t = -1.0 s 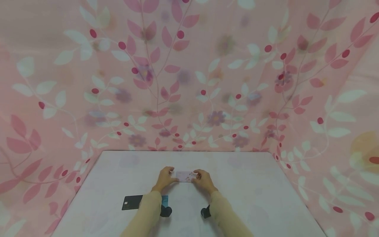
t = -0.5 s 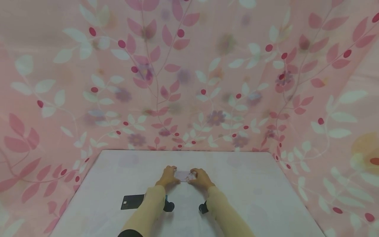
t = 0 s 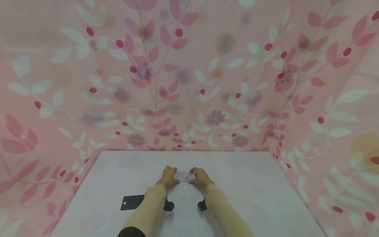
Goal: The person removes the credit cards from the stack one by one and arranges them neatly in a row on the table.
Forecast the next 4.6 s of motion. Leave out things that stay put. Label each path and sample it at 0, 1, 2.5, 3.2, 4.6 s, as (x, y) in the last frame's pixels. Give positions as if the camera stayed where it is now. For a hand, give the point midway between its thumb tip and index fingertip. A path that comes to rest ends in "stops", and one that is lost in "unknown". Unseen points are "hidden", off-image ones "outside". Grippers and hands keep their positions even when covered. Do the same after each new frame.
pale pink floral card: (184, 176) (184, 175) (183, 178) (183, 184) (181, 195)
left hand: (177, 177) (178, 177) (175, 180) (174, 187) (173, 198)
right hand: (188, 178) (189, 177) (186, 180) (188, 186) (186, 196)

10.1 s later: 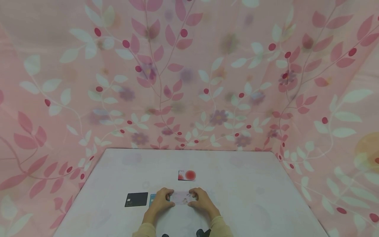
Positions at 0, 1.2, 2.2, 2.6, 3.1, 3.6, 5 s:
left hand: (172, 199) (172, 199) (173, 199) (173, 197) (177, 180) (178, 175) (180, 175)
right hand: (188, 200) (188, 199) (188, 199) (190, 194) (195, 180) (193, 176) (192, 177)

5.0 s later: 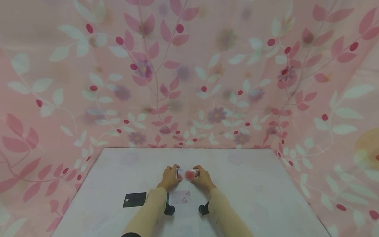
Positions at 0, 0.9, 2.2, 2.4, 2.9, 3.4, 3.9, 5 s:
white card with red circles: (187, 174) (187, 177) (191, 188) (193, 190) (197, 194) (200, 196) stops
left hand: (179, 174) (179, 178) (184, 189) (185, 191) (188, 195) (192, 198) stops
right hand: (191, 176) (192, 178) (199, 188) (200, 190) (204, 194) (205, 197) stops

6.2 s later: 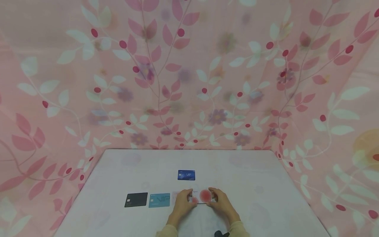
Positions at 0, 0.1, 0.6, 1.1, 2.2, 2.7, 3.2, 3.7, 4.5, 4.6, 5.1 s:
left hand: (193, 198) (193, 198) (193, 199) (194, 199) (195, 199) (194, 199) (192, 194) (179, 175) stops
right hand: (207, 198) (207, 198) (207, 198) (207, 198) (208, 199) (208, 198) (204, 186) (193, 175) stops

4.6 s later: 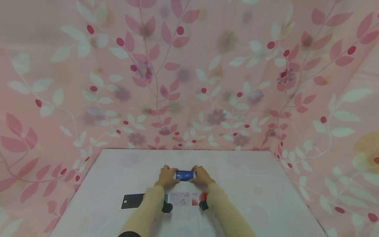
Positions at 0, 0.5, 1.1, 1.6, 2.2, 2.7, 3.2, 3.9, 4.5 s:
dark blue VIP card: (185, 176) (185, 174) (185, 175) (188, 175) (195, 179) (202, 184) (211, 188) (221, 194) (223, 198)
left hand: (177, 176) (177, 176) (177, 177) (180, 177) (186, 180) (193, 185) (202, 190) (211, 195) (214, 200)
right hand: (189, 177) (189, 176) (188, 177) (192, 176) (199, 180) (207, 185) (217, 190) (226, 195) (229, 201)

